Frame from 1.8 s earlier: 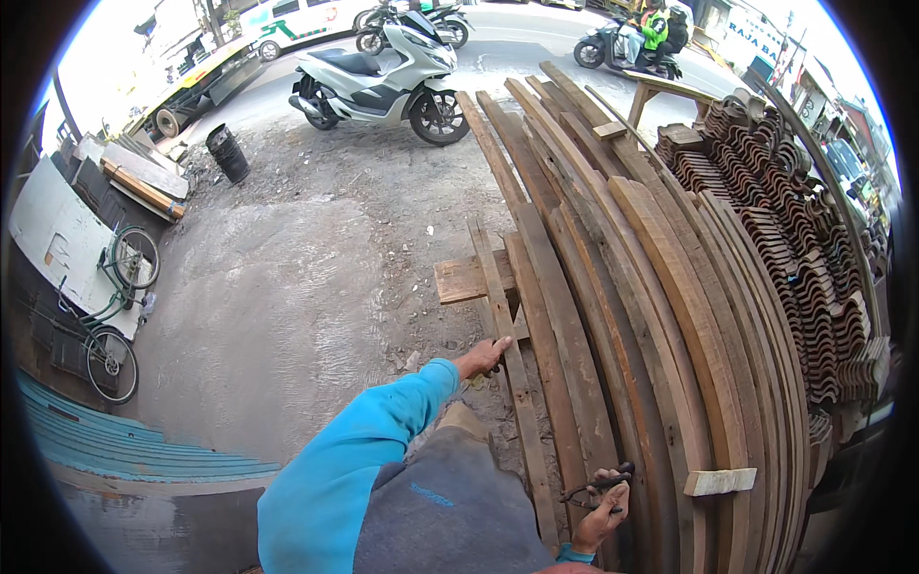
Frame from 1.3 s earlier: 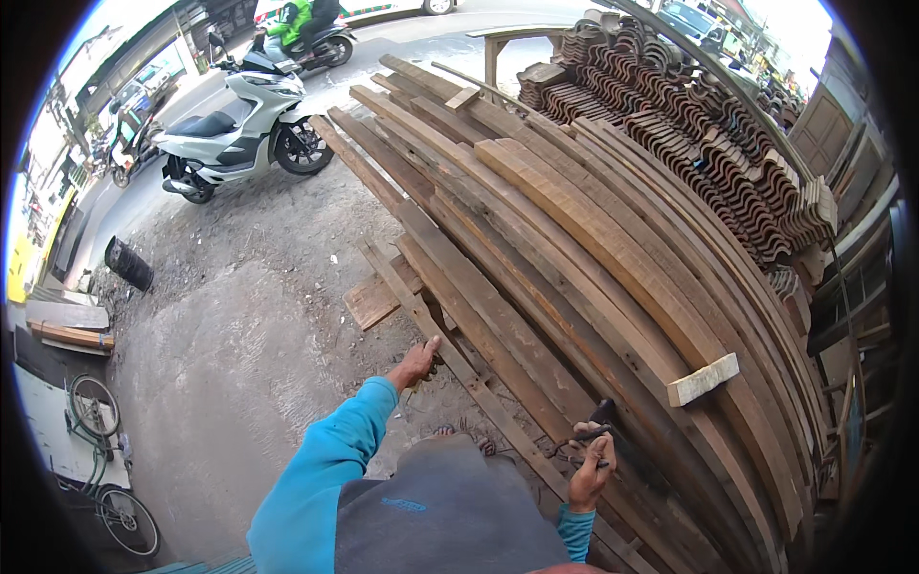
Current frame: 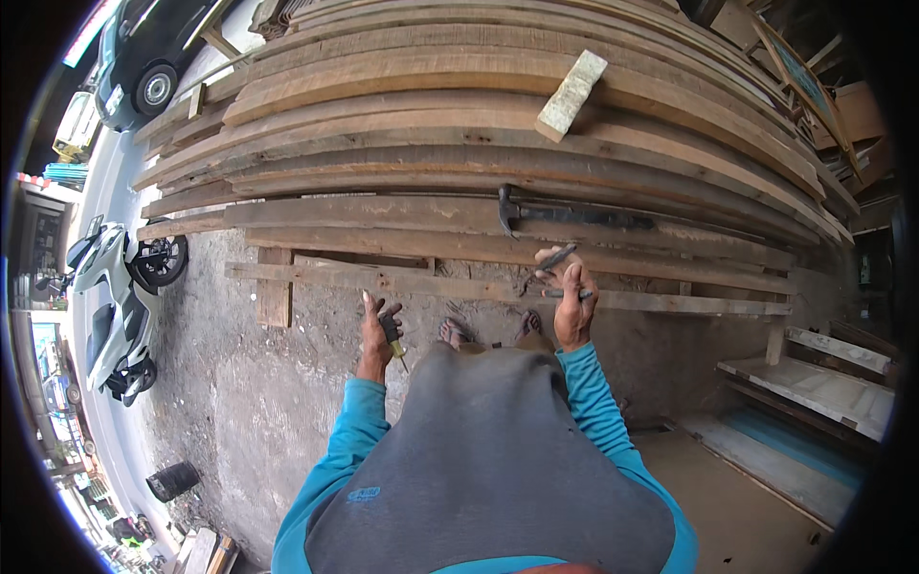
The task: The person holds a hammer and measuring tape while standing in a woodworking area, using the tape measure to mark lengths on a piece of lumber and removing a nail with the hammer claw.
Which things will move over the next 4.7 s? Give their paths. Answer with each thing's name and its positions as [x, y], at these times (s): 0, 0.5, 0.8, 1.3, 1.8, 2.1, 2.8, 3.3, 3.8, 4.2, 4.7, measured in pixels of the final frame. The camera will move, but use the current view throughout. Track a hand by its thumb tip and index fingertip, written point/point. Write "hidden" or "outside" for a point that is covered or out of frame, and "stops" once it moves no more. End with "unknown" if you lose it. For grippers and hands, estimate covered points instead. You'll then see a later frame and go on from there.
metal pincers with dark handles: [551, 276] [668, 301] [657, 302] [686, 297] [667, 303] [613, 289] [719, 321] [719, 313] [733, 141] stops
yellow and black screwdriver: [393, 340] [427, 328] [427, 326] [431, 324] [435, 314] [419, 342] [489, 327] [492, 315] [487, 337] [500, 362] [502, 389]
left hand: [364, 297]/[383, 301] [406, 280]/[418, 294] [409, 277]/[418, 291] [409, 281]/[422, 297] [418, 266]/[432, 285] [408, 288]/[419, 301] [482, 279]/[491, 290] [478, 274]/[486, 292] [475, 302]/[477, 310] [488, 344]/[485, 342] [483, 373]/[484, 371]
right hand: [581, 266]/[557, 249] [711, 294]/[686, 273] [697, 289]/[670, 271] [719, 288]/[697, 267] [700, 289]/[678, 270] [649, 284]/[623, 269] [751, 328]/[738, 306] [746, 304]/[726, 292] [781, 172]/[764, 161] [623, 162]/[628, 137] [582, 233]/[581, 211]

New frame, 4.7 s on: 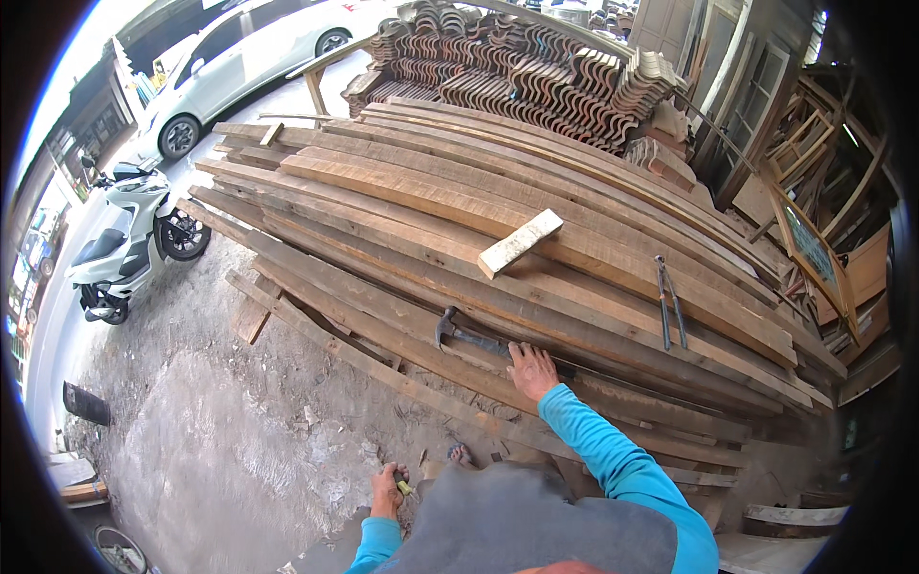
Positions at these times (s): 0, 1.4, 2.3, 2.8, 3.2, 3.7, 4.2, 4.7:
claw hammer with black handle: [488, 343] [584, 403] [632, 414] [594, 414] [592, 394] [588, 396] [640, 441] [644, 440]
yellow and black screwdriver: [402, 484] [462, 485] [474, 487] [487, 515] [471, 496] [463, 475] [547, 447] [565, 426]
left hand: [390, 462]/[392, 463] [472, 480]/[460, 483] [489, 487]/[473, 485] [503, 510]/[482, 515] [488, 494]/[470, 498] [479, 468]/[463, 472] [555, 436]/[547, 431] [582, 417]/[571, 418]
right hand: [509, 367]/[513, 347] [578, 433]/[581, 430] [628, 437]/[634, 435] [602, 427]/[604, 418] [592, 410]/[595, 405] [589, 411]/[588, 410] [643, 454]/[643, 452] [649, 455]/[649, 454]

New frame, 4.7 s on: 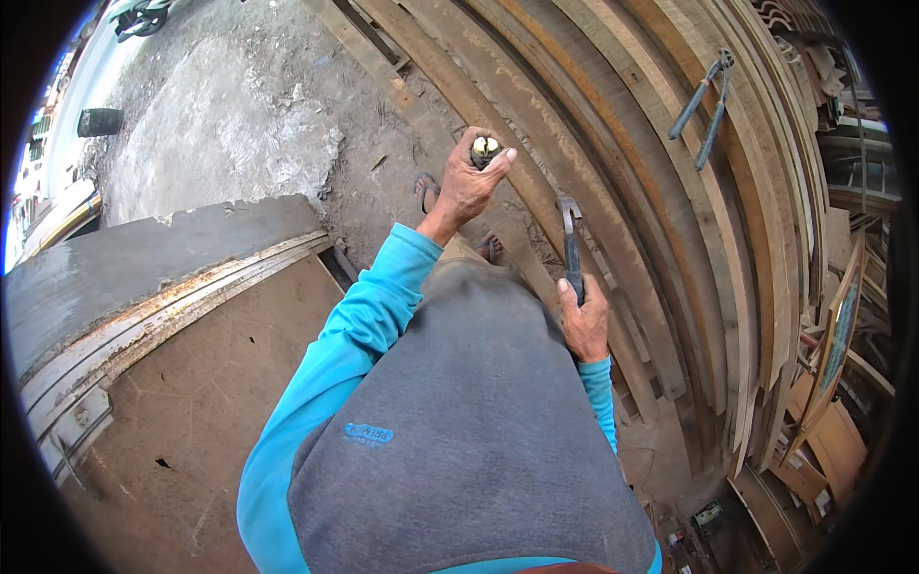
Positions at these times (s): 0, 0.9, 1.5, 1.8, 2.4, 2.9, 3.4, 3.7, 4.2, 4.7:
claw hammer with black handle: [573, 258] [592, 232] [560, 217] [584, 217] [605, 233] [598, 221] [564, 225] [674, 290] [719, 337] [753, 317]
yellow and black screwdriver: [485, 151] [509, 172] [506, 178] [504, 176] [501, 171] [509, 179] stops
left hand: [512, 154]/[500, 148] [533, 181]/[515, 170] [533, 190]/[521, 175] [531, 197]/[516, 182] [524, 185]/[511, 174] [529, 192]/[522, 180] [531, 199]/[524, 185] [529, 191]/[521, 182] stops
right hand: [563, 281]/[567, 285] [577, 262]/[583, 240] [572, 256]/[582, 238] [576, 253]/[585, 241] [594, 269]/[599, 255] [582, 259]/[593, 256] [563, 267]/[576, 259] [626, 289]/[639, 277] [652, 291]/[659, 285] [661, 273]/[669, 280]

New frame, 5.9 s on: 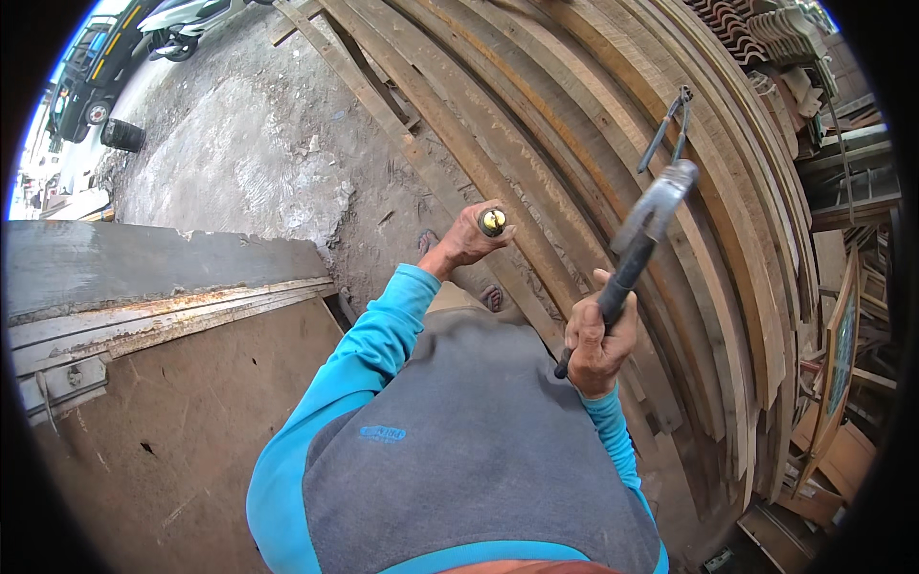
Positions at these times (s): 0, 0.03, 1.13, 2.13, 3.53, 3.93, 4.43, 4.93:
claw hammer with black handle: [629, 268] [650, 276] [560, 264] [544, 304] [549, 305] [551, 304] [502, 287] [552, 282]
yellow and black screwdriver: [492, 221] [490, 222] [477, 225] [473, 208] [447, 244] [449, 248] [465, 242] [480, 235]
left hand: [513, 233]/[500, 229] [512, 232]/[500, 228] [501, 239]/[493, 227] [502, 216]/[493, 211] [466, 252]/[459, 231] [470, 255]/[461, 236] [480, 249]/[473, 234] [493, 242]/[486, 230]
right hand: [593, 301]/[597, 268] [597, 303]/[601, 268] [556, 305]/[572, 301] [542, 346]/[562, 330] [545, 345]/[566, 327] [546, 341]/[566, 327] [527, 310]/[545, 303] [551, 310]/[567, 299]

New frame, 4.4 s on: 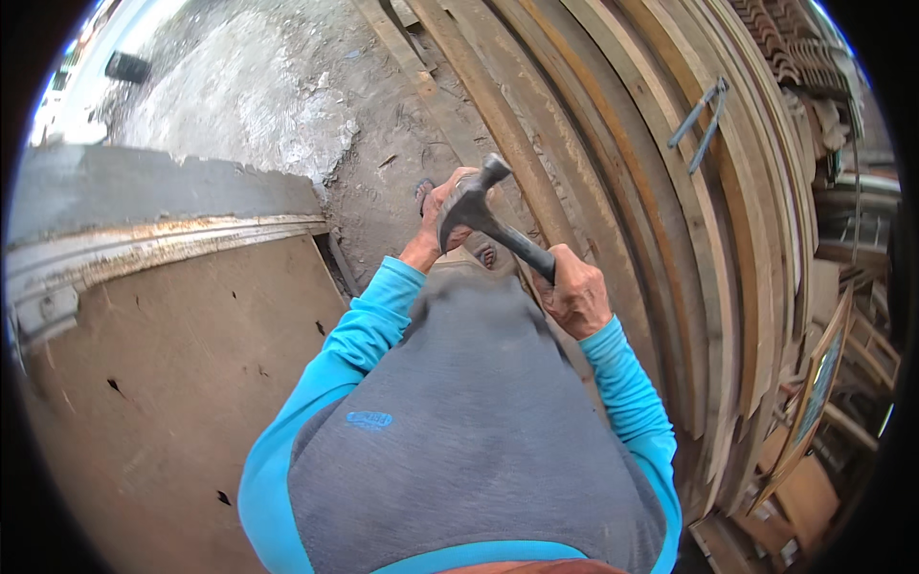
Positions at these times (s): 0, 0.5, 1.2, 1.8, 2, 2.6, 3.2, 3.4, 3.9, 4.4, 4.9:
claw hammer with black handle: [510, 240] [505, 258] [494, 204] [548, 220] [561, 268] [571, 299] [583, 386] [539, 387] [540, 391] [632, 405] [649, 375]
yellow and black screwdriver: [477, 188] [493, 184] [492, 180] [486, 177] [482, 177] [466, 155] [453, 170] [458, 201] [501, 252] [502, 309] [471, 292]
left hand: [490, 198]/[485, 182] [506, 193]/[500, 180] [504, 199]/[499, 187] [499, 197]/[498, 175] [501, 191]/[493, 163] [485, 158]/[481, 143] [459, 166]/[454, 145] [466, 193]/[466, 181] [513, 252]/[512, 235] [518, 310]/[515, 289] [487, 291]/[479, 275]
right hand: [532, 268]/[553, 264] [562, 271]/[580, 263] [571, 239]/[587, 243] [559, 266]/[576, 271] [548, 309]/[570, 308] [546, 327]/[570, 328] [551, 387]/[549, 400] [510, 397]/[517, 408] [508, 396]/[514, 404] [594, 390]/[607, 394] [624, 367]/[642, 361]

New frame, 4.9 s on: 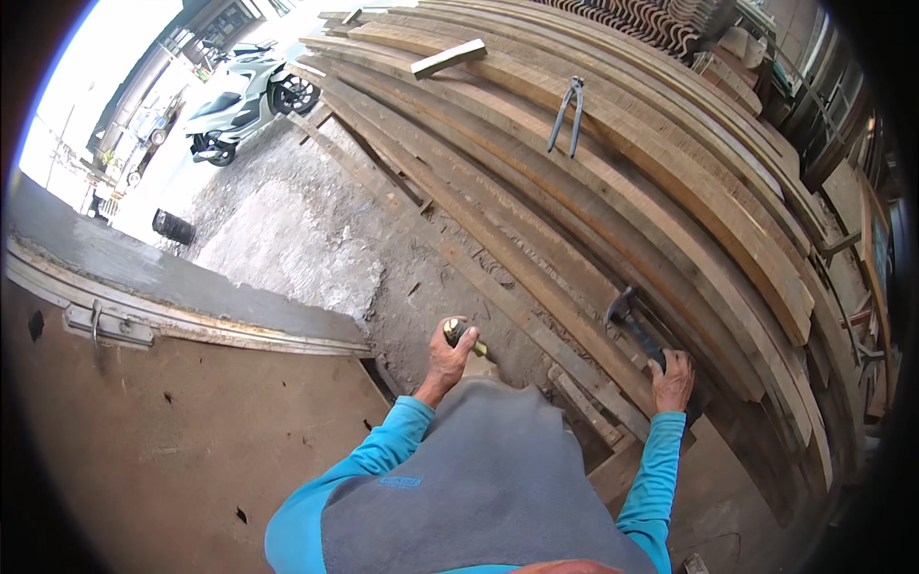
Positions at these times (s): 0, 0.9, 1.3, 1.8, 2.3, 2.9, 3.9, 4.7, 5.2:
metal pincers with dark handles: [569, 113] [575, 113] [524, 112] [475, 283] [468, 294] [431, 236] [419, 220] [432, 226] [439, 225]
claw hammer with black handle: [643, 337] [602, 305] stops
yellow and black screwdriver: [462, 336] [388, 280] [398, 266] [461, 293] [440, 298] [425, 229] [428, 251] [429, 243] [429, 236]
left hand: [474, 330]/[466, 321] [391, 265]/[393, 271] [408, 262]/[404, 255] [472, 293]/[473, 274] [457, 296]/[455, 289] [438, 226]/[436, 220] [445, 250]/[437, 238] [442, 238]/[439, 233] [442, 231]/[439, 229]
right hand: [652, 366]/[665, 351] [563, 151]/[584, 133] [545, 160]/[556, 145] [485, 297]/[490, 286] [505, 309]/[510, 302] [462, 254]/[475, 248] [400, 217]/[413, 225] [434, 188]/[438, 204] [463, 181]/[456, 200]

